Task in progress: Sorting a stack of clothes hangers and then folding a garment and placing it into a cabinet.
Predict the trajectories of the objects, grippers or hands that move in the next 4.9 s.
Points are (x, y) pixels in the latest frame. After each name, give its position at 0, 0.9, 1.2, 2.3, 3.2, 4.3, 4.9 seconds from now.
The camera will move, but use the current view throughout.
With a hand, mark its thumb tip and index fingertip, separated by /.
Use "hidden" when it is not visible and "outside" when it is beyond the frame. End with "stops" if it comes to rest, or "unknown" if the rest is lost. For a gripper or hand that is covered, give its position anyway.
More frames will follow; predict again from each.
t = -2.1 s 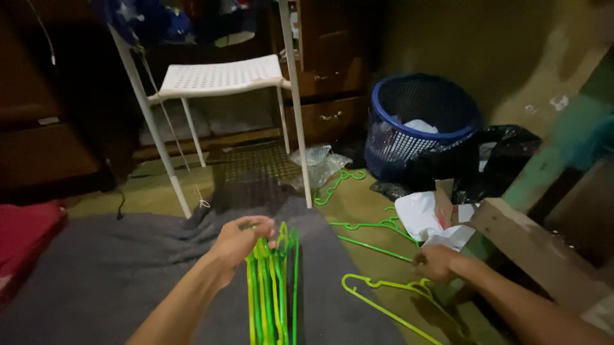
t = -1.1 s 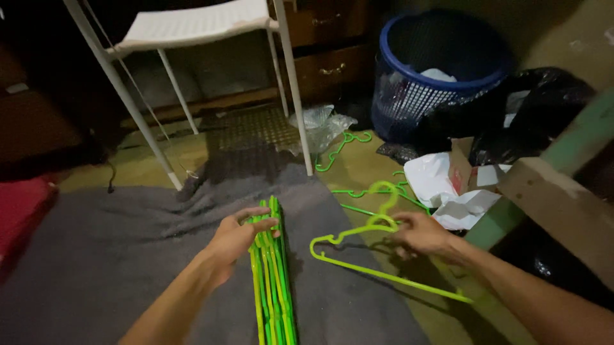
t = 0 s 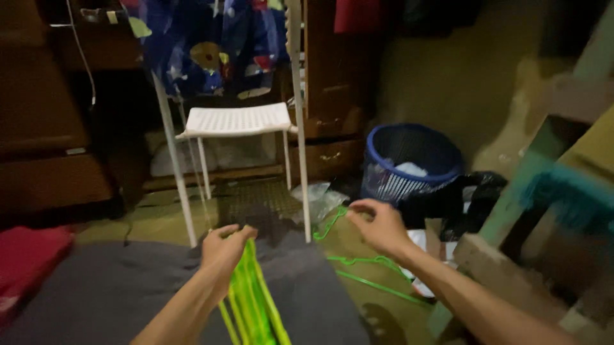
bundle of green and yellow hangers: (249, 297) (281, 291) (293, 299) (249, 323) (275, 247) (230, 259) (267, 274)
green plastic hanger: (372, 271) (372, 271) (372, 271) (377, 295) (283, 211) (253, 263) hidden
left hand: (254, 232)/(238, 228) (282, 263)/(271, 255) (293, 256)/(283, 250) (260, 270)/(258, 263) (237, 161)/(235, 166) (248, 212)/(244, 209) (279, 247)/(277, 246)
right hand: (344, 217)/(347, 208) (403, 229)/(410, 224) (399, 276)/(403, 265) (396, 341)/(396, 337) (321, 228)/(311, 213) (315, 184)/(316, 180) (337, 240)/(335, 231)

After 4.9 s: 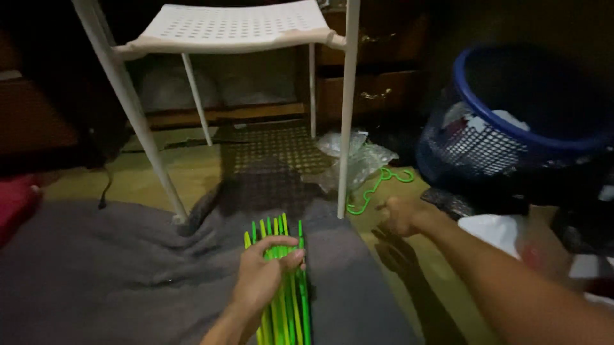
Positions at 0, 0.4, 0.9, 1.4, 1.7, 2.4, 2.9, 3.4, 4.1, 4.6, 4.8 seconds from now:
bundle of green and yellow hangers: (283, 292) (273, 280) (276, 299) (272, 316) (281, 327) (197, 343) (128, 343) (225, 307) (226, 335) outside (260, 341)
green plastic hanger: (378, 186) (378, 186) (382, 209) (376, 235) (293, 242) (228, 251) (244, 327) outside outside (263, 318) (285, 320)
left hand: (303, 251)/(299, 245) (254, 266)/(253, 264) (266, 281)/(264, 278) (285, 252)/(288, 254) (278, 226)/(278, 233) (42, 231)/(145, 223) (45, 214)/(84, 208) (148, 206)/(176, 206) (169, 218)/(177, 222) (182, 228)/(202, 236) (219, 216)/(239, 215)
right hand: (383, 224)/(378, 209) (366, 238)/(357, 208) (391, 258)/(399, 249) (389, 275)/(380, 272) (330, 332)/(320, 302) outside/(309, 324) (360, 329)/(367, 314) outside/(317, 338) (331, 318)/(336, 317) (354, 227)/(361, 212) (291, 287)/(293, 238)

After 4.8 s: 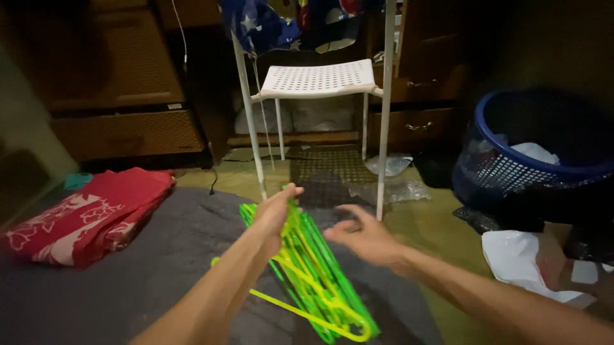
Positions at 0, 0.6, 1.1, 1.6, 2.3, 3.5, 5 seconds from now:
bundle of green and yellow hangers: (307, 268) (304, 252) (269, 253) (290, 246) (318, 268) (303, 269) (277, 258)
green plastic hanger: (324, 254) (357, 210) (369, 255) (370, 253) (332, 263) (336, 269) (374, 281)
left hand: (292, 185)/(302, 189) (271, 180)/(276, 187) (267, 185)/(264, 179) (278, 179)/(283, 183) (299, 183)/(313, 198) (309, 215)/(312, 218) (268, 203)/(265, 193)
right hand: (330, 234)/(335, 211) (369, 218)/(373, 213) (327, 245)/(332, 237) (338, 233)/(347, 235) (323, 230)/(340, 242) (342, 238)/(335, 243) (373, 245)/(370, 239)

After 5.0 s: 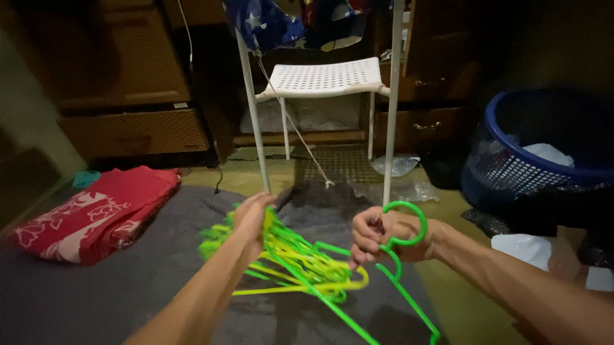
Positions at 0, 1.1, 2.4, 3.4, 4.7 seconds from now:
bundle of green and yellow hangers: (283, 257) (326, 272) (313, 276) (323, 269) (342, 270)
green plastic hanger: (384, 283) (350, 263) (332, 286) (329, 273) hidden
left hand: (274, 201)/(271, 191) (326, 184)/(332, 200) (311, 208)/(310, 182) (311, 210)/(287, 187) (328, 195)/(335, 173)
right hand: (383, 245)/(379, 239) (350, 208)/(341, 221) (320, 255)/(317, 251) (310, 261)/(306, 256) (330, 204)/(330, 195)

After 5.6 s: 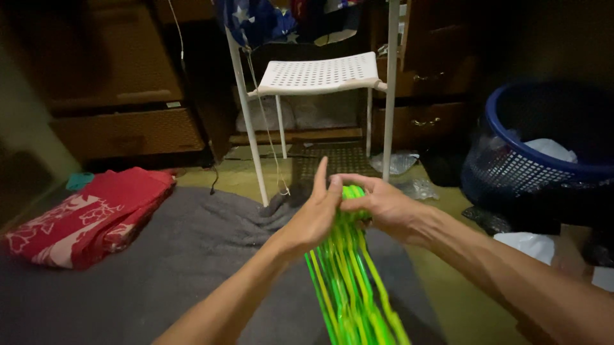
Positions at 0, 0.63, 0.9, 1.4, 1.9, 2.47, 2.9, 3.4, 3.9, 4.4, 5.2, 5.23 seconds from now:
bundle of green and yellow hangers: (348, 268) (385, 102) outside hidden hidden hidden hidden hidden hidden hidden hidden hidden
left hand: (337, 177)/(322, 158) (392, 1)/(377, 22) outside unknown
right hand: (337, 204)/(329, 180) (377, 44)/(372, 34) outside unknown

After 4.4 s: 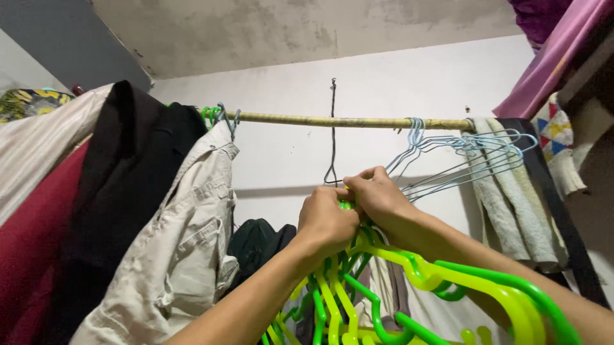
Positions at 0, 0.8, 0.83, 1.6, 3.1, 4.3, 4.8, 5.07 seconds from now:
bundle of green and yellow hangers: (355, 302) (368, 301) (368, 299) (349, 280) (295, 241) (293, 200) (285, 184) (288, 172)
small bunch of green and yellow hangers: (432, 273) (436, 255) (436, 255) (415, 237) (356, 172) (380, 166) (379, 160) (387, 153)
left hand: (361, 211)/(358, 200) (360, 192)/(348, 191) (358, 191)/(346, 189) (338, 185)/(327, 185) (291, 167)/(287, 167) (285, 169)/(290, 158) (285, 154)/(293, 136) (290, 146)/(298, 129)
right hand: (347, 179)/(356, 182) (414, 259)/(410, 246) (405, 258)/(404, 248) (376, 233)/(392, 238) (367, 169)/(365, 159) (395, 155)/(392, 154) (395, 152)/(398, 156) (402, 143)/(405, 146)

